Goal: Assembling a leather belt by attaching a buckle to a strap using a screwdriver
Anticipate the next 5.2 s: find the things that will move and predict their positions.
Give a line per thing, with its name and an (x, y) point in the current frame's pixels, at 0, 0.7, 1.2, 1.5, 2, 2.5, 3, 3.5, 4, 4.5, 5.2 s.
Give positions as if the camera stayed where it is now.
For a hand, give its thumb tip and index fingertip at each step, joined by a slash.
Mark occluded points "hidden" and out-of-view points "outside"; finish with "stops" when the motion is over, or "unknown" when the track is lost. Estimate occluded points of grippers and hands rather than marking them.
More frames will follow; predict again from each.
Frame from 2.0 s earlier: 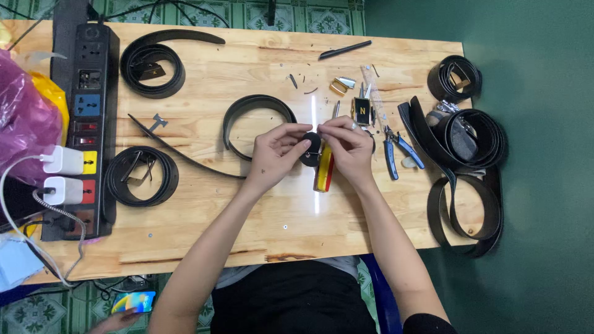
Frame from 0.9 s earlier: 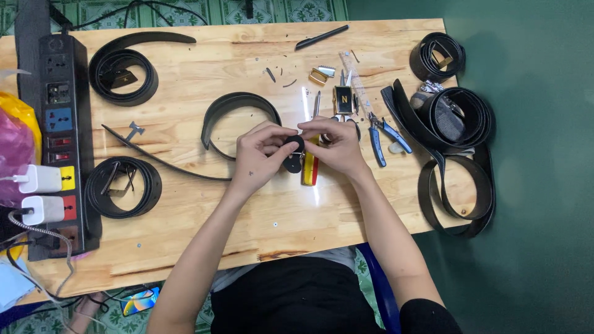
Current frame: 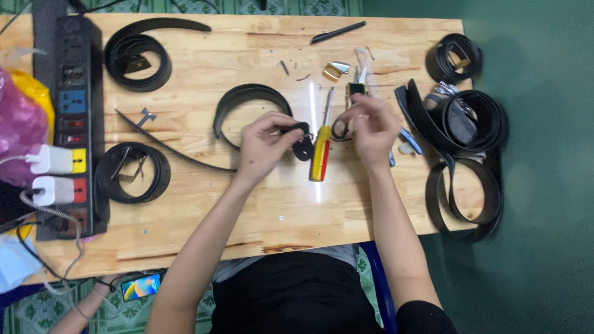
black leather belt strap: (251, 91) (251, 91) (251, 91) (251, 91) (253, 88) (255, 78) (254, 82) (256, 77) (259, 86) (248, 84) (239, 80)
silver buckle with black leather tab: (302, 142) (305, 142) (310, 145) (313, 147) (328, 129) (327, 129) (326, 129) (332, 132) (353, 127) (332, 134) (330, 131)
left hand: (300, 131)/(296, 119) (297, 130)/(295, 126) (301, 131)/(303, 128) (301, 129)/(301, 119) (214, 112)/(208, 105) (222, 91)/(224, 80) (293, 135)/(277, 128) (273, 126)/(278, 115) (260, 125)/(264, 128) (246, 121)/(254, 116) (293, 147)/(289, 125)
right hand: (356, 111)/(353, 96) (366, 103)/(360, 101) (307, 132)/(309, 130) (308, 133)/(313, 131) (335, 113)/(339, 116) (333, 113)/(337, 117) (331, 115)/(335, 118) (334, 115)/(335, 115) (359, 108)/(356, 111) (325, 118)/(325, 112) (330, 118)/(332, 114)

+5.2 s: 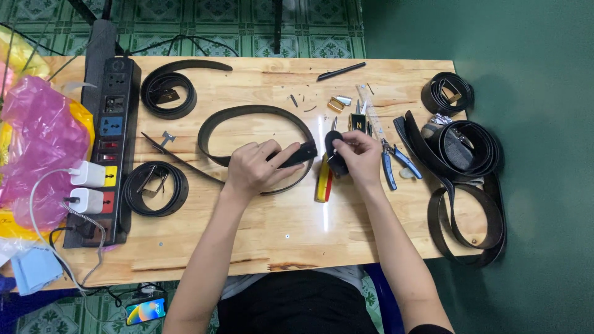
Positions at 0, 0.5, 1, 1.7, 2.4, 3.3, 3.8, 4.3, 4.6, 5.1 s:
black leather belt strap: (255, 109) (260, 104) (272, 77) (270, 73) (269, 70) (275, 77) (273, 80) (272, 79) (272, 80) (276, 82)
silver buckle with black leather tab: (335, 154) (331, 171) (327, 175) (326, 175) (324, 174) (323, 172) (323, 172) (322, 178) (321, 175) (330, 168)
left hand: (301, 165)/(298, 146) (307, 168)/(311, 146) (303, 160)/(313, 148) (298, 155)/(312, 149) (298, 155)/(312, 150) (304, 158)/(305, 156) (304, 159)/(307, 162) (302, 156)/(312, 154) (307, 160)/(307, 154) (300, 162)/(302, 168)
right hand: (335, 142)/(337, 138) (323, 159)/(322, 153) (322, 163)/(318, 159) (314, 165)/(314, 161) (312, 168)/(316, 162) (311, 167)/(310, 163) (310, 171)/(311, 167) (307, 172)/(308, 167) (313, 167)/(312, 162) (318, 160)/(314, 158)

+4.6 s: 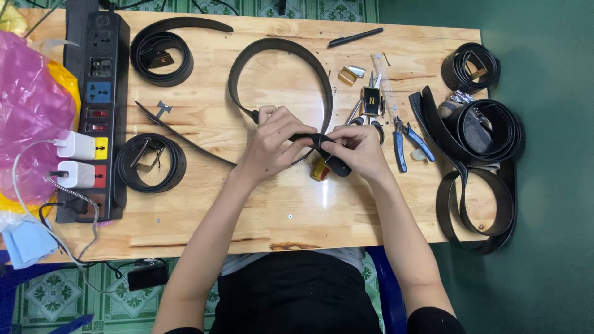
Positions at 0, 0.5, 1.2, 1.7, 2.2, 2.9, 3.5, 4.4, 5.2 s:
silver buckle with black leather tab: (330, 156) (347, 146) (337, 150) (336, 154) (333, 159) (327, 154) (331, 148) (331, 149) (351, 140)
left hand: (317, 140)/(317, 133) (309, 142)/(311, 148) (310, 137)/(309, 146) (319, 147)/(319, 141) (313, 158)/(314, 148) (314, 143)/(314, 142) (318, 142)/(313, 127) (309, 126)/(306, 126) (314, 130)/(319, 130)
right hand: (322, 146)/(321, 141) (328, 140)/(324, 138) (327, 143)/(322, 143) (325, 145)/(322, 146) (321, 151)/(316, 154) (322, 140)/(316, 142) (319, 133)/(317, 135) (326, 130)/(324, 129) (343, 121)/(342, 119)

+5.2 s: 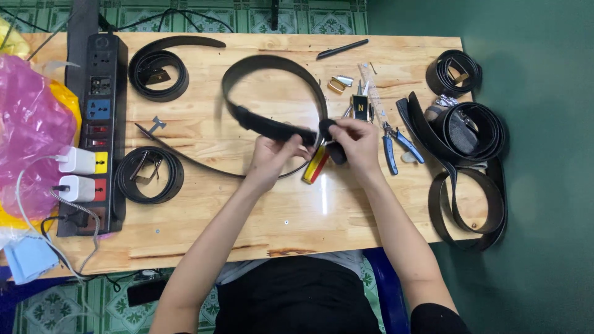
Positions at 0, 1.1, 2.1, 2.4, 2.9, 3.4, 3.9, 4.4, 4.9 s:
black leather belt strap: (274, 61) (270, 64) (266, 64) (264, 65) (271, 64) (269, 65) (264, 63) (250, 69) (266, 62)
silver buckle with black leather tab: (332, 142) (355, 145) stops
black-handled scissors: (359, 119) (359, 119) (351, 127) (353, 131) (360, 144) (371, 128) (392, 106) (294, 115) (316, 113)
left hand: (303, 136)/(308, 136) (289, 125)/(288, 127) (288, 126)/(287, 131) (287, 125)/(286, 132) (289, 126)/(288, 131) (290, 127)/(289, 132) (282, 121)/(277, 131) (269, 117)/(264, 114) (307, 93)/(301, 90)
right hand: (331, 126)/(330, 125) (375, 150)/(391, 145) (344, 144)/(361, 145) (351, 148)/(365, 150) (358, 161)/(368, 163) (383, 151)/(385, 149) (408, 126)/(422, 116) (287, 145)/(291, 146) (304, 148)/(299, 144)

